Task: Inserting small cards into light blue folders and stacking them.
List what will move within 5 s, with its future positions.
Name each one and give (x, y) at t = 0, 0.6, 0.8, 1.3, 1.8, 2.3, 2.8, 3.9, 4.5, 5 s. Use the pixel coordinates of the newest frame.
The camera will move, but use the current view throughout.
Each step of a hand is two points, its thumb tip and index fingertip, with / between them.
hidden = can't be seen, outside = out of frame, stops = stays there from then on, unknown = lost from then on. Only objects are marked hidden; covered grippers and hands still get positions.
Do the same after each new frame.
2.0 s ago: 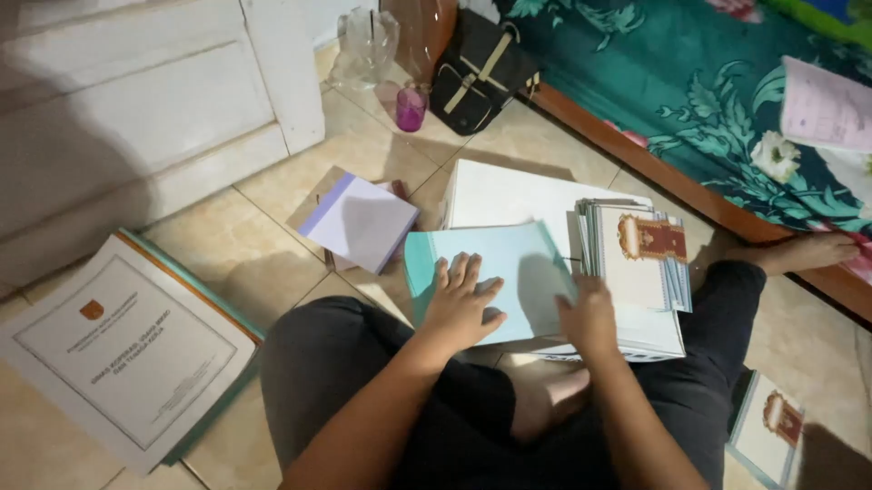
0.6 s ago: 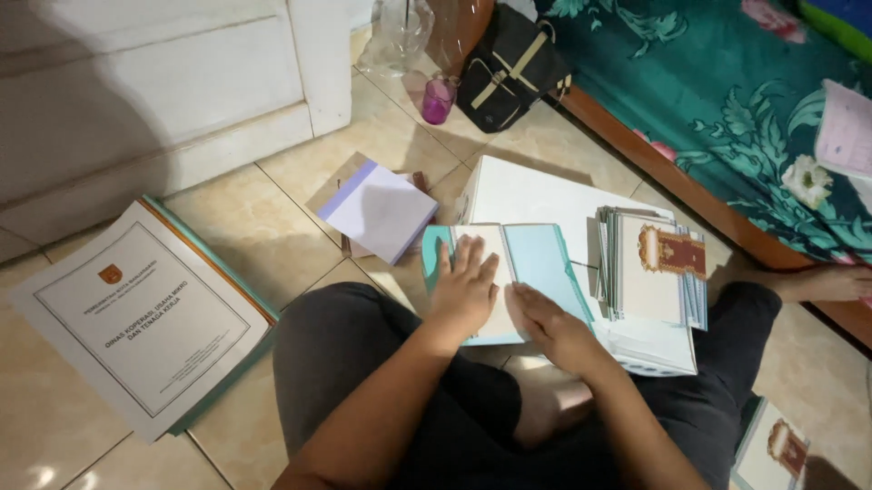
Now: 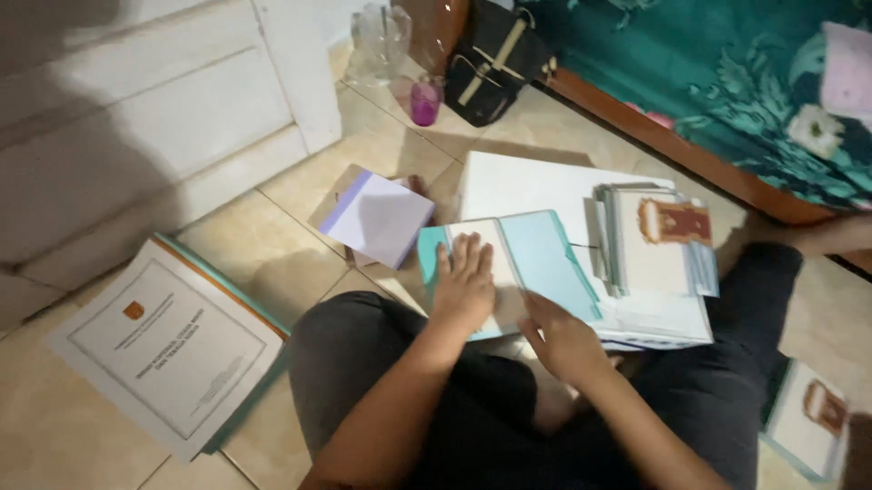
light blue folding card with ornate cover: (481, 276) (529, 264) (480, 265) (474, 284) (473, 277) (652, 231) (669, 248) stops
light blue folding card with ornate cover: (549, 261) (549, 261) (549, 261) (549, 261) (549, 261) (549, 261) (502, 272) (522, 271) (525, 269) (501, 268)
left hand: (488, 276)/(489, 246) (502, 300)/(497, 281) (478, 263)/(476, 256) (473, 268)/(477, 239) (461, 275)/(472, 232) (549, 317)/(541, 271) (519, 337)/(538, 303) (500, 295)/(509, 276) (512, 296)/(525, 284) (488, 248)/(483, 214)
right hand: (520, 326)/(524, 296) (567, 261)/(576, 260) (503, 279)/(493, 271) (480, 261)/(483, 228) (493, 292)/(512, 260) (684, 249)/(697, 240) (555, 289)/(586, 279) (570, 309)/(601, 275) (593, 295)/(606, 275) (528, 320)/(514, 293)

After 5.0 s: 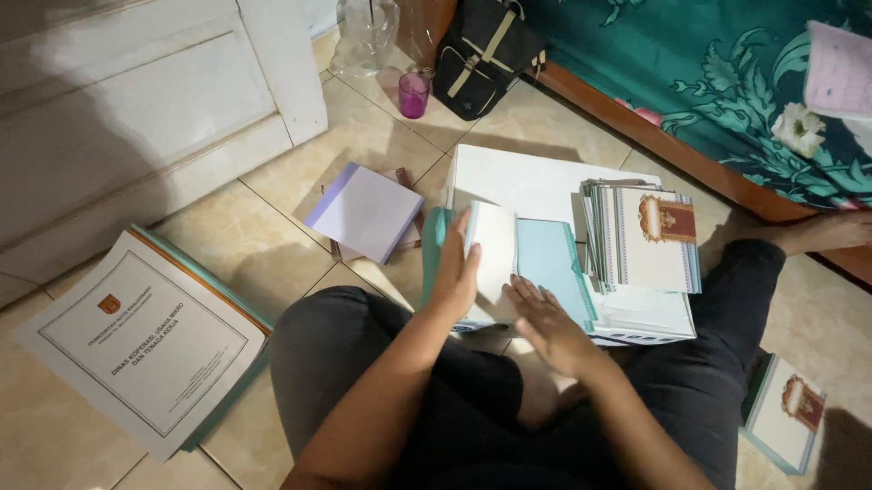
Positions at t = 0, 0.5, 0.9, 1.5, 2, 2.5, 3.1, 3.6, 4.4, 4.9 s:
light blue folding card with ornate cover: (490, 263) (484, 268) (491, 267) (513, 264) (454, 272) (456, 273) (540, 266) (661, 238) (646, 236) (646, 236)
light blue folding card with ornate cover: (553, 265) (553, 265) (553, 265) (553, 265) (553, 265) (553, 265) (553, 265) (553, 265) (473, 275) (475, 280)
left hand: (476, 243)/(472, 210) (492, 273)/(493, 245) (489, 280)/(495, 243) (497, 298)/(504, 279) (471, 242)/(473, 227) (476, 277)/(473, 247) (556, 329)/(556, 302) (528, 303)/(521, 269) (491, 253)/(488, 222) (484, 280)/(486, 252)
right hand: (519, 314)/(505, 287) (496, 258)/(503, 229) (507, 274)/(523, 268) (577, 228)/(525, 245) (482, 313)/(488, 280) (486, 311)/(488, 271) (564, 290)/(567, 268) (628, 283)/(652, 270) (522, 314)/(510, 287) (496, 272)/(501, 242)

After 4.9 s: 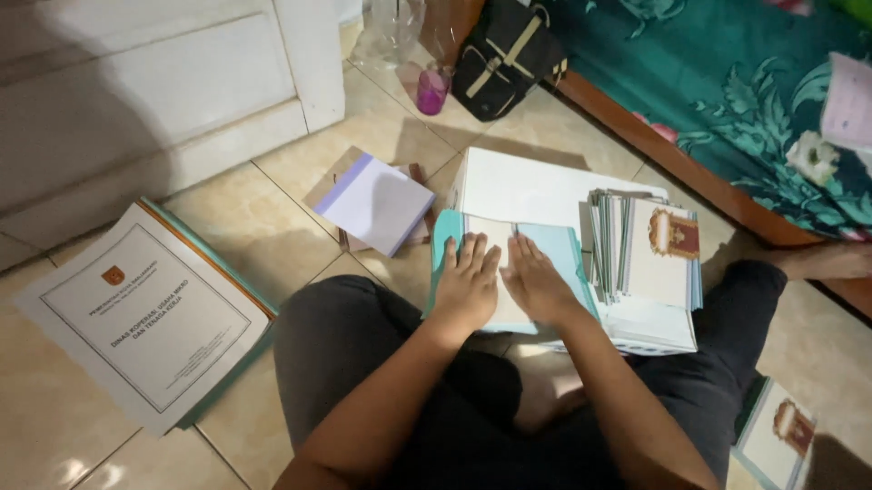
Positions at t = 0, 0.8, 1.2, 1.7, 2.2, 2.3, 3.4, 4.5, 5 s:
light blue folding card with ornate cover: (493, 276) (515, 271) (511, 258) (481, 263) (475, 255) (480, 263) (671, 252) stops
light blue folding card with ornate cover: (560, 259) (560, 259) (560, 259) (560, 259) (560, 259) (560, 259) (525, 271) (501, 269) (501, 270)
left hand: (495, 277)/(499, 249) (498, 284)/(501, 251) (499, 298)/(504, 286) (490, 270)/(495, 242) (473, 246)/(446, 213) (465, 241)/(424, 210) (549, 311)/(541, 272) (511, 275)/(507, 246) (511, 284)/(509, 248)
right hand: (507, 270)/(513, 240) (536, 294)/(547, 281) (538, 287)/(526, 282) (505, 282)/(497, 259) (502, 326)/(511, 287) (505, 304)/(514, 278) (595, 313)/(605, 304) (513, 248)/(515, 221) (529, 298)/(552, 271)

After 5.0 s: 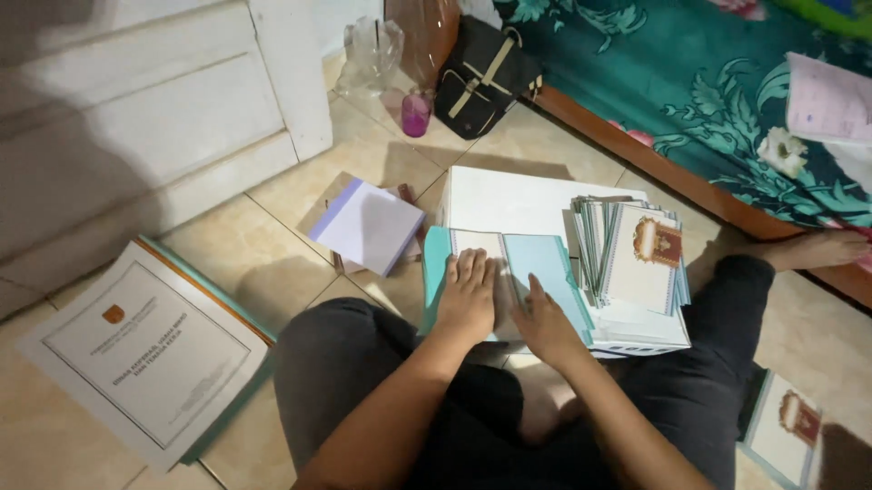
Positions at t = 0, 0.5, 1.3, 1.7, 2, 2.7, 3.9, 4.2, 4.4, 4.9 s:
light blue folding card with ornate cover: (480, 283) (536, 287) (468, 300) (462, 297) (485, 306) (638, 253) stops
light blue folding card with ornate cover: (545, 265) (545, 265) (545, 265) (545, 265) (545, 265) (503, 279) (481, 283) stops
left hand: (492, 296)/(489, 262) (501, 307)/(492, 283) (464, 269)/(457, 244) (448, 260)/(418, 238) (468, 257)/(458, 254) (530, 307)/(518, 275) (501, 303)/(507, 283) (495, 306)/(497, 280) (487, 298)/(483, 265) (460, 270)/(430, 241)
right hand: (512, 309)/(533, 281) (574, 290)/(578, 281) (469, 274)/(473, 240) (498, 350)/(500, 314) (498, 305)/(513, 282) (572, 305)/(591, 300) (521, 314)/(514, 297) (496, 268)/(494, 235) (510, 298)/(506, 269) (503, 285)/(529, 261)

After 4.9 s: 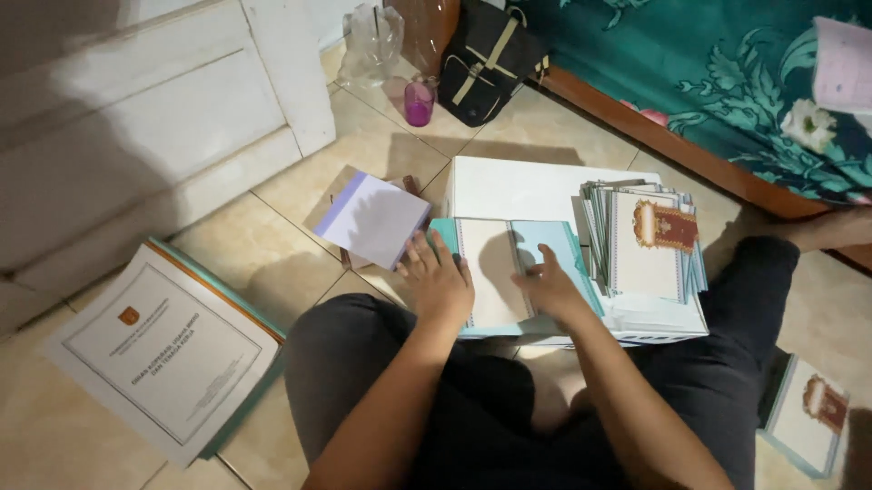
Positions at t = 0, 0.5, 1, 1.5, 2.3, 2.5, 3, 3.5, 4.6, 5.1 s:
light blue folding card with ornate cover: (492, 275) (511, 274) (495, 275) (488, 272) (663, 239) stops
light blue folding card with ornate cover: (552, 242) (552, 242) (552, 242) (552, 242) (552, 242) (552, 242) (515, 264) (498, 274) (470, 270) (463, 266)
left hand: (465, 262)/(434, 233) (508, 252)/(507, 263) (496, 279)/(493, 250) (506, 340)/(497, 286) (545, 311)/(543, 278) (546, 313)/(539, 279) (535, 312)/(533, 291) (530, 313)/(526, 297) (525, 285)/(518, 290) (499, 266)/(494, 264)
right hand: (509, 276)/(536, 251) (527, 270)/(525, 267) (505, 273)/(509, 242) (530, 315)/(521, 287) (683, 266)/(703, 254) (620, 284)/(642, 275) (613, 309)/(613, 287) (610, 312)/(606, 303) (532, 334)/(528, 315) (518, 332)/(520, 290)

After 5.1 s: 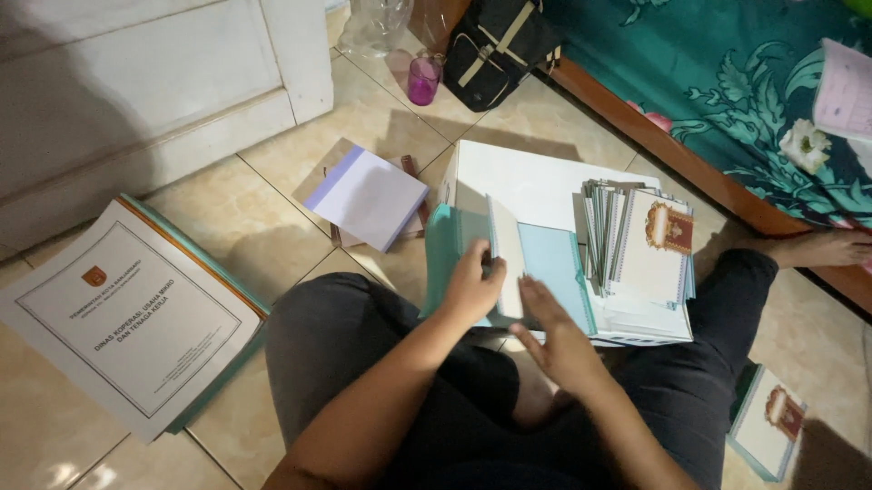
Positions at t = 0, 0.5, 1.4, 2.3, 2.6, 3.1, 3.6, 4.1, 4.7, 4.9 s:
light blue folding card with ornate cover: (505, 259) (488, 268) (485, 273) (473, 276) (480, 278) (479, 271) (582, 261) (657, 243) stops
light blue folding card with ornate cover: (556, 268) (556, 268) (556, 268) (556, 268) (556, 268) (556, 268) (556, 268) (550, 273) (523, 280) (501, 284)
left hand: (499, 258)/(494, 256) (508, 281)/(501, 250) (496, 283)/(498, 241) (453, 227)/(453, 204) (482, 267)/(486, 238) (498, 352)/(493, 275) (560, 334)/(566, 312) (546, 331)/(533, 283) (529, 299)/(519, 283) (527, 301)/(518, 285)
right hand: (513, 327)/(518, 284) (511, 272)/(509, 243) (520, 289)/(540, 274) (490, 315)/(498, 279) (487, 263)/(486, 228) (522, 344)/(516, 310) (617, 294)/(615, 290) (593, 302)/(606, 302) (589, 308)/(598, 286) (583, 311)/(587, 296)

